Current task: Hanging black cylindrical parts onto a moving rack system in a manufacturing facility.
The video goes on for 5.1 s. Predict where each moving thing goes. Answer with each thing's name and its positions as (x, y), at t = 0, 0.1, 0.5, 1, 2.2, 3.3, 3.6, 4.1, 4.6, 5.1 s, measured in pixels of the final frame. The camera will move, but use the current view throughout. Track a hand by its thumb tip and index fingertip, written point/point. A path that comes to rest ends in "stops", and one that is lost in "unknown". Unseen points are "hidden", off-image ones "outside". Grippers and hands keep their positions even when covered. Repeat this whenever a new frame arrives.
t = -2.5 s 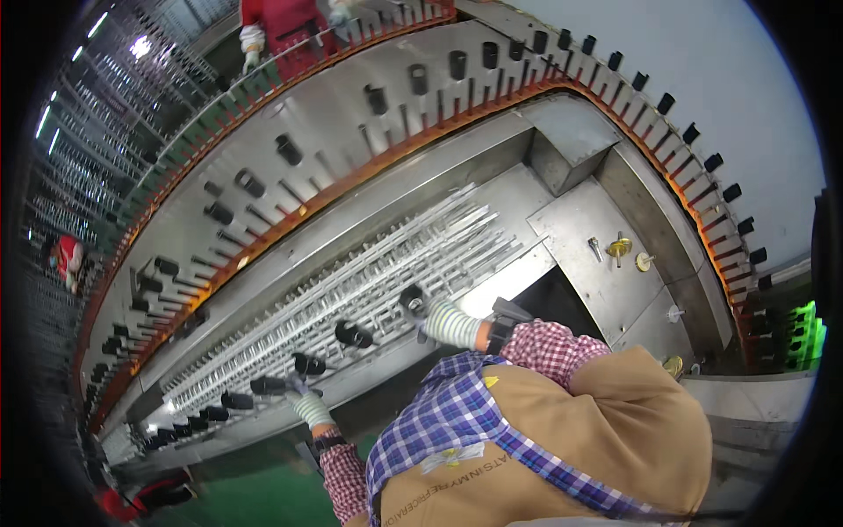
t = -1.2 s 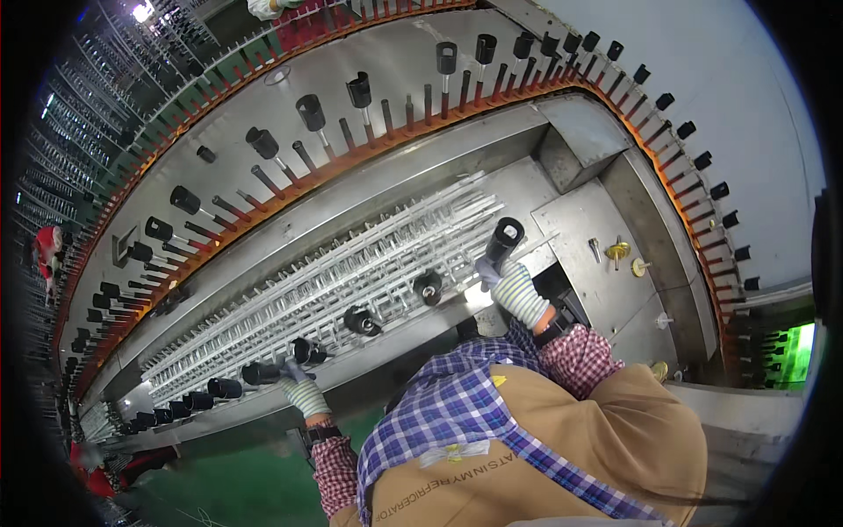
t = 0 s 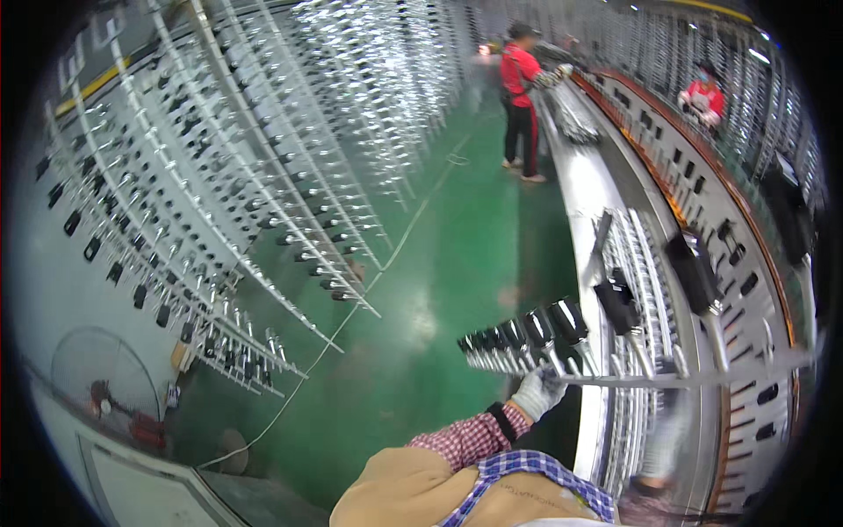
long metal peg rod: (566, 379) (541, 371) (448, 238) (409, 127) (343, 106) hidden hidden hidden hidden hidden
long metal peg rod: hidden hidden hidden hidden hidden hidden (638, 266) (628, 271) (636, 272) (614, 255)
black cylindrical part: (694, 270) (612, 226) (354, 75) hidden hidden hidden hidden hidden hidden hidden
black cylindrical part: (786, 204) (669, 129) (337, 5) hidden hidden hidden hidden hidden hidden hidden
left hand: (554, 366)/(556, 366) (536, 363)/(538, 361) (441, 316)/(460, 317) (369, 339)/(379, 335) (392, 282)/(401, 281) (601, 169)/(602, 174) (624, 192)/(628, 192) (609, 189)/(614, 191) (598, 153)/(600, 151) (585, 150)/(587, 149)
right hand: (660, 406)/(669, 387) (575, 373)/(575, 359) (442, 249)/(444, 247) (403, 130)/(409, 127) (350, 109)/(353, 105) (608, 284)/(606, 291) (599, 255)/(596, 261) (592, 243)/(591, 251) (649, 275)/(647, 279) (624, 278)/(626, 267)

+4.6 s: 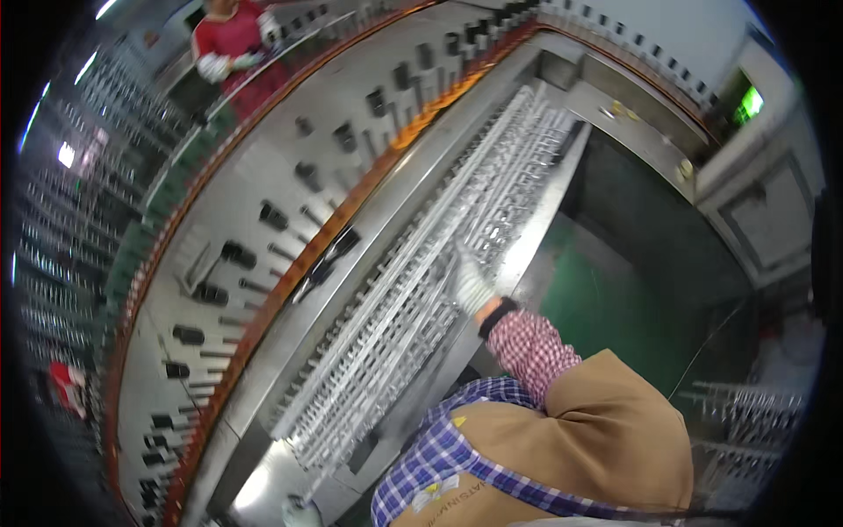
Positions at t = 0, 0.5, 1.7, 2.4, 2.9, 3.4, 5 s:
long metal peg rod: (445, 277) (460, 318) (429, 391) (470, 339) (470, 339) (414, 408) (480, 326)
pair of black cylindrical parts: hidden hidden (177, 364) (211, 322) (380, 471) (344, 470) (335, 482)
black cylindrical part: hidden hidden hidden hidden (347, 139) (408, 377) (370, 452)
left hand: (307, 498)/(298, 498) (328, 516)/(320, 516) (193, 365)/(200, 365) (237, 314)/(231, 320) (382, 445)/(372, 447) (342, 473)/(338, 460) (390, 435)/(367, 450)
right hand: (468, 237)/(447, 251) (491, 267)/(472, 282) (434, 367)/(429, 368) (393, 239)/(391, 229) (335, 169)/(337, 171) (398, 409)/(403, 407) (370, 149)/(356, 154)

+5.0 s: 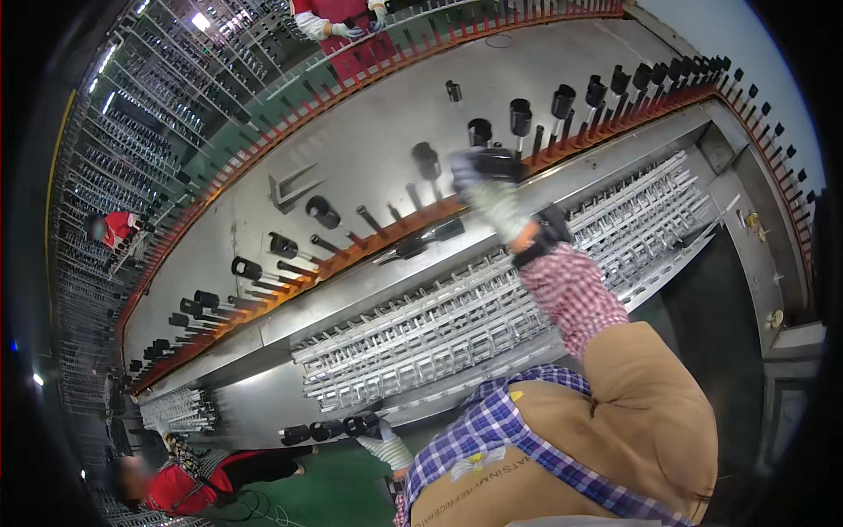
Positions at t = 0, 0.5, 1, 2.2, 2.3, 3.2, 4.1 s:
long metal peg rod: (507, 369) (499, 367) (484, 372) (556, 340) (564, 335) (531, 343) (544, 334)
pair of black cylindrical parts: (307, 432) (304, 423) (308, 406) (295, 417) (300, 425) (304, 401) (308, 405)
black cylindrical part: (353, 426) (352, 414) (362, 386) (334, 410) (335, 419) (347, 389) (343, 391)
pair of black cylindrical parts: (493, 165) (550, 129) (419, 385) (389, 397) (390, 407) (409, 367) (393, 370)
pair of black cylindrical parts: hidden hidden hidden (496, 111) (548, 130) (510, 327) (512, 328)
left hand: (379, 421)/(351, 423) (380, 401)/(387, 403) (388, 390)/(381, 394) (364, 398)/(359, 399) (365, 400)/(358, 402) (463, 358)/(457, 367) (444, 359)/(440, 359)
right hand: (471, 158)/(458, 158) (517, 135)/(511, 140) (424, 382)/(417, 383) (487, 137)/(492, 142) (548, 116)/(542, 123) (517, 329)/(500, 335) (537, 343)/(527, 335)

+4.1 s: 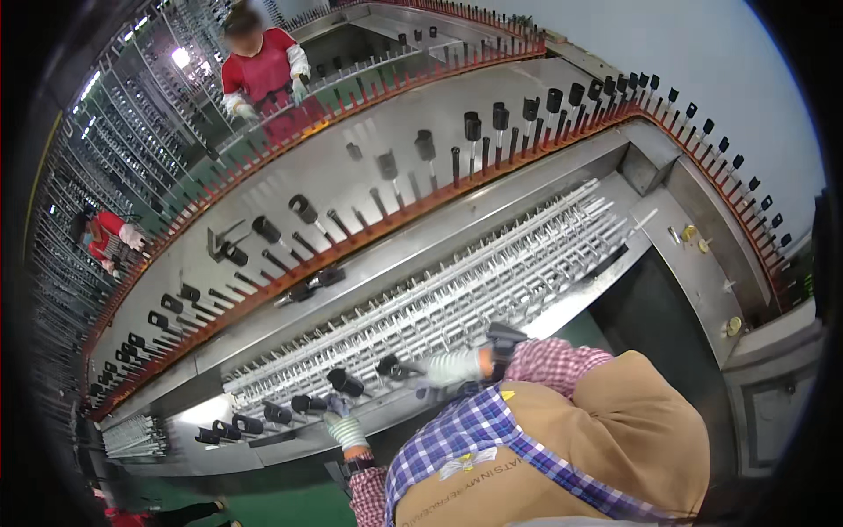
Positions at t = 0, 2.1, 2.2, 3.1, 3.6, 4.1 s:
long metal peg rod: (428, 375) (430, 349) (428, 346) (455, 353) (471, 356) (452, 340)
pair of black cylindrical parts: (217, 433) (224, 405) (227, 399) hidden hidden hidden
black cylindrical part: (248, 424) (250, 399) (252, 393) hidden hidden hidden
pair of black cylindrical parts: (292, 408) (289, 385) (291, 380) hidden hidden hidden
pair of black cylindrical parts: (382, 370) (356, 357) (357, 353) hidden hidden hidden
black cylindrical part: hidden (475, 302) (474, 303) (423, 356) (428, 343) (432, 330)
pair of black cylindrical parts: hidden hidden hidden (567, 123) (603, 101) (501, 290)
left hand: (340, 400)/(338, 400) (364, 358)/(359, 361) (364, 359)/(364, 360) (431, 360)/(418, 361) (445, 349)/(439, 349) (466, 322)/(455, 332)
right hand: (404, 384)/(404, 377) (473, 330)/(474, 323) (473, 332)/(475, 323) (555, 114)/(554, 118) (589, 112)/(591, 108) (510, 295)/(498, 294)

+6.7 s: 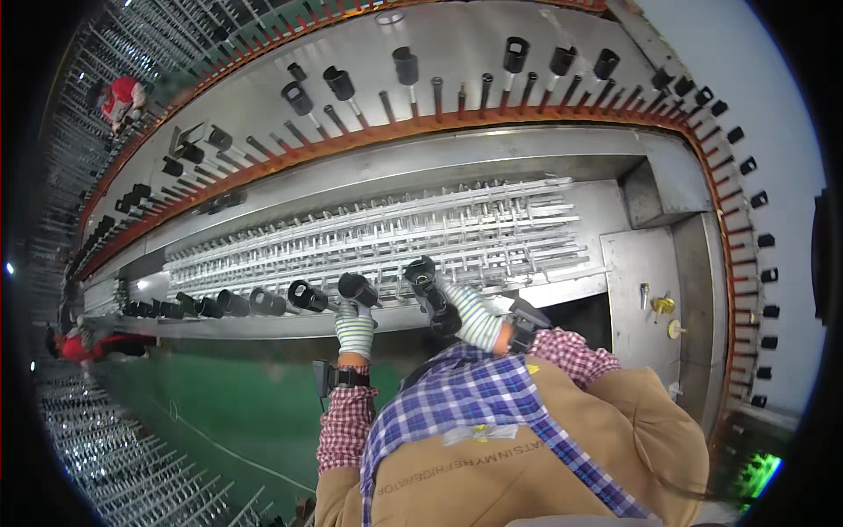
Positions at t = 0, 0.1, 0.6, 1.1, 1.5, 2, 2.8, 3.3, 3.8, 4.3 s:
long metal peg rod: (336, 311) (327, 307) (315, 295) (324, 310) (314, 332) (334, 328) (229, 345) (249, 422) (190, 462) (193, 482)
pair of black cylindrical parts: (332, 292) (327, 284) (316, 266) hidden hidden hidden hidden hidden hidden hidden
pair of black cylindrical parts: (429, 290) (421, 291) (455, 249) (380, 288) (373, 321) (415, 313) (268, 336) (179, 376) (144, 494) outside
black cylindrical part: hidden hidden hidden hidden (696, 114) (521, 340) (363, 424) (70, 315) hidden hidden
left hand: (362, 301)/(351, 296) (358, 293)/(349, 286) (354, 274)/(346, 265) (329, 298)/(319, 291) (325, 323)/(322, 316) (341, 331)/(334, 319) (219, 338)/(222, 328) (248, 424)/(243, 417) (258, 514)/(263, 520) outside
right hand: (435, 304)/(425, 285) (429, 304)/(419, 280) (455, 270)/(464, 272) (640, 161)/(634, 161) (673, 122)/(674, 125) (491, 360)/(491, 351) (523, 368)/(535, 355) (242, 418)/(228, 415) (203, 471)/(199, 470) (202, 486)/(201, 485)

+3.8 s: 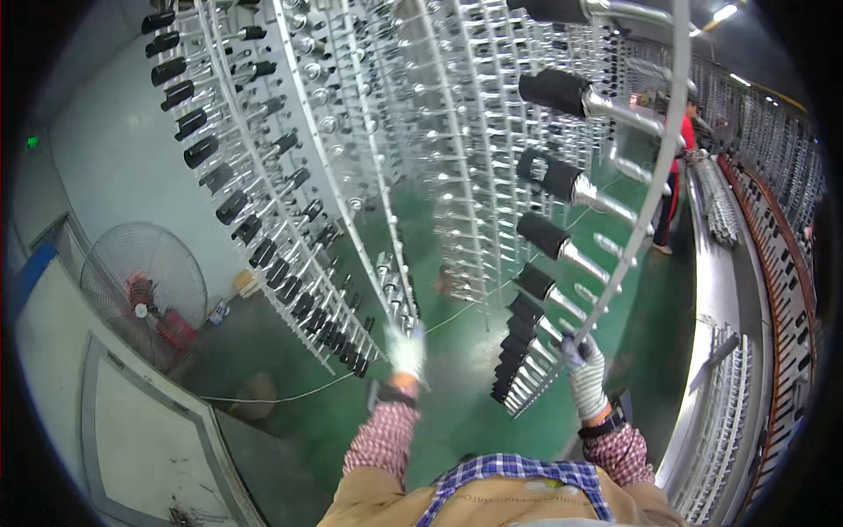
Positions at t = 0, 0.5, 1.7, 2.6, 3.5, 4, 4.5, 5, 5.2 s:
long metal peg rod: (586, 329) (532, 271) (417, 161) hidden hidden hidden hidden hidden hidden
long metal peg rod: hidden hidden hidden hidden (710, 410) (748, 346) (743, 366) (730, 394) (722, 411)
metal peg rod with shiny parts: (340, 204) (286, 212) hidden hidden hidden hidden hidden hidden hidden
pair of black cylindrical parts: (553, 132) (445, 111) hidden hidden hidden hidden hidden hidden hidden
left hand: (414, 331)/(397, 321) (347, 302)/(329, 299) (413, 440)/(403, 437) (570, 342)/(568, 335) (729, 293)/(724, 299) (756, 239)/(754, 244) (745, 243)/(744, 250) (745, 269)/(743, 277) (741, 262)/(739, 269)
right hand: (561, 342)/(561, 329) (521, 290)/(519, 281) (441, 148)/(411, 145) (691, 356)/(688, 358) (711, 354)/(706, 359) (733, 430)/(725, 434) (746, 389)/(750, 380) (726, 406)/(736, 382) (716, 432)/(728, 409)

